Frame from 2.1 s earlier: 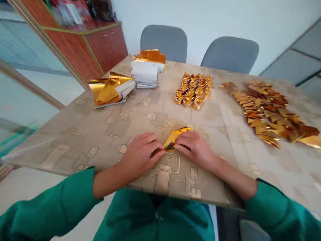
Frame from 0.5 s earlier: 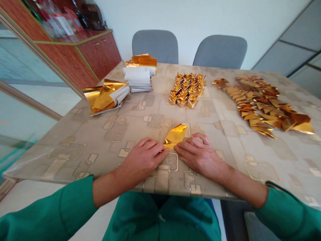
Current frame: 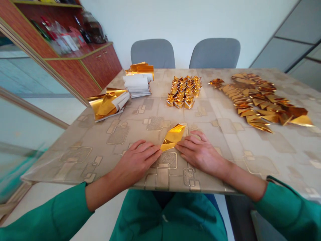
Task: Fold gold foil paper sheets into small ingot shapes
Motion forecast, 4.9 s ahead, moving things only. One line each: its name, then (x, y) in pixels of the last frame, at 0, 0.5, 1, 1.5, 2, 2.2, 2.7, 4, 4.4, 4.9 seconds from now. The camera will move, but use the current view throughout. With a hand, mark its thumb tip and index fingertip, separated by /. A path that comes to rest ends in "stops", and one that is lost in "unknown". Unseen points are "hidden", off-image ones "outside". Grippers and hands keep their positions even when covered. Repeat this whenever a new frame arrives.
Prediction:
gold foil paper piece: (173, 137) (170, 132) (170, 134) (166, 136) (172, 132) (175, 130) (176, 140) (174, 139) (174, 140) (173, 137)
left hand: (153, 158)/(162, 153) (171, 149)/(165, 149) (167, 145)/(166, 147) (163, 142)/(165, 128) (166, 134)/(165, 135) (168, 130)/(169, 134) (172, 147)/(173, 147) (166, 150)/(169, 146) (167, 149)/(170, 145) (168, 148)/(171, 144)
right hand: (181, 152)/(176, 148) (184, 119)/(183, 123) (166, 124)/(174, 130) (174, 130)/(174, 130) (177, 129)/(178, 130) (182, 130)/(183, 133) (183, 142)/(183, 145) (181, 142)/(181, 144) (183, 147)/(178, 143) (177, 138)/(176, 139)

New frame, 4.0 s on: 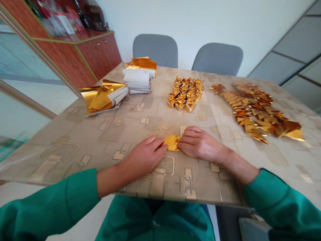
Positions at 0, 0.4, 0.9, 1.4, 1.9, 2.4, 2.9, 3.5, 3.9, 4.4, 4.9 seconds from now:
left hand: (162, 154)/(166, 150) (164, 153)/(168, 148) (165, 152)/(168, 148) (164, 155)/(167, 153) (162, 152)/(167, 150) (161, 153)/(169, 146) (161, 154)/(169, 147) (161, 155)/(171, 147) (162, 153)/(172, 145) (162, 156)/(170, 146) (159, 164)/(167, 148)
right hand: (180, 147)/(179, 149) (181, 152)/(176, 147) (176, 143)/(175, 143) (172, 138)/(174, 139) (171, 134)/(173, 137) (172, 136)/(174, 137) (172, 135)/(176, 138) (173, 134)/(175, 136) (172, 140)/(173, 132) (177, 134)/(174, 131) (177, 135)/(176, 137)

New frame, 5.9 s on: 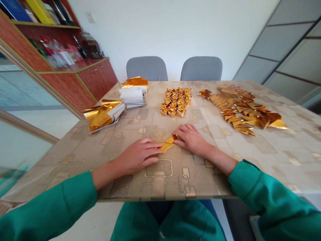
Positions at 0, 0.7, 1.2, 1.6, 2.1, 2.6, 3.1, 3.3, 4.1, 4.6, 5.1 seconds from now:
gold foil paper piece: (168, 143) (167, 140) (173, 132) (169, 126) (169, 130) (169, 133) (170, 133) (168, 129) (171, 129) (172, 130) (174, 131)
left hand: (160, 160)/(164, 154) (169, 142)/(168, 139) (169, 134)/(167, 136) (170, 128)/(167, 128) (170, 130)/(166, 130) (167, 133)/(165, 131) (171, 135)/(168, 135) (171, 134)/(167, 135) (174, 135)/(171, 137) (174, 136)/(172, 137) (175, 136)/(173, 139)
right hand: (174, 141)/(174, 137) (177, 136)/(177, 139) (183, 121)/(182, 125) (171, 134)/(175, 138) (174, 133)/(179, 137) (176, 139)/(170, 134) (175, 144)/(172, 143) (175, 136)/(177, 139) (173, 134)/(179, 137) stops

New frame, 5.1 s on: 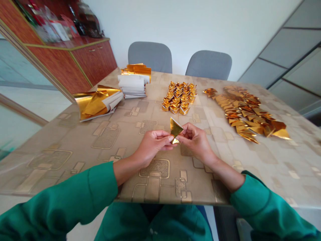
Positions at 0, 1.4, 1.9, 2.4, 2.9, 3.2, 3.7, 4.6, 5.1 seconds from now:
gold foil paper piece: (175, 131) (171, 128) (169, 126) (169, 126) (169, 126) (168, 126) (172, 125) (169, 134) (171, 136)
left hand: (177, 137)/(174, 139) (174, 132)/(170, 135) (172, 131)/(168, 134) (173, 132)/(169, 134) (172, 132)/(167, 134) (172, 131)/(166, 132) (169, 132)/(170, 130) (167, 129)/(164, 130) (170, 133)/(166, 132)
right hand: (174, 136)/(179, 136) (174, 136)/(179, 137) (176, 133)/(178, 139) (174, 136)/(176, 141) (176, 134)/(182, 141) (175, 133)/(181, 139) (178, 132)/(183, 138) (176, 137)/(170, 132) (176, 142)/(171, 144)

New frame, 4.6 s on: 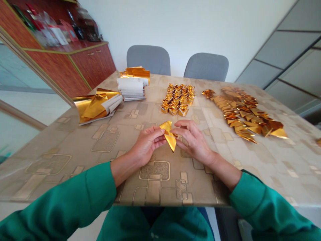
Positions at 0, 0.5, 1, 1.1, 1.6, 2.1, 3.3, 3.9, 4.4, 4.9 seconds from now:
left hand: (167, 130)/(164, 131) (170, 134)/(166, 134) (172, 134)/(168, 135) (172, 134)/(168, 135) (173, 135)/(169, 136) (174, 136)/(168, 135) (172, 132)/(170, 134) (173, 133)/(170, 134) (174, 135)/(173, 137) (174, 141)/(176, 137)
right hand: (175, 139)/(170, 133) (176, 144)/(171, 145) (173, 136)/(178, 141) (173, 136)/(178, 141) (175, 135)/(178, 140) (175, 135)/(179, 141) (176, 137)/(178, 138) (173, 146)/(170, 145) (173, 139)/(177, 142) (174, 140)/(176, 141)

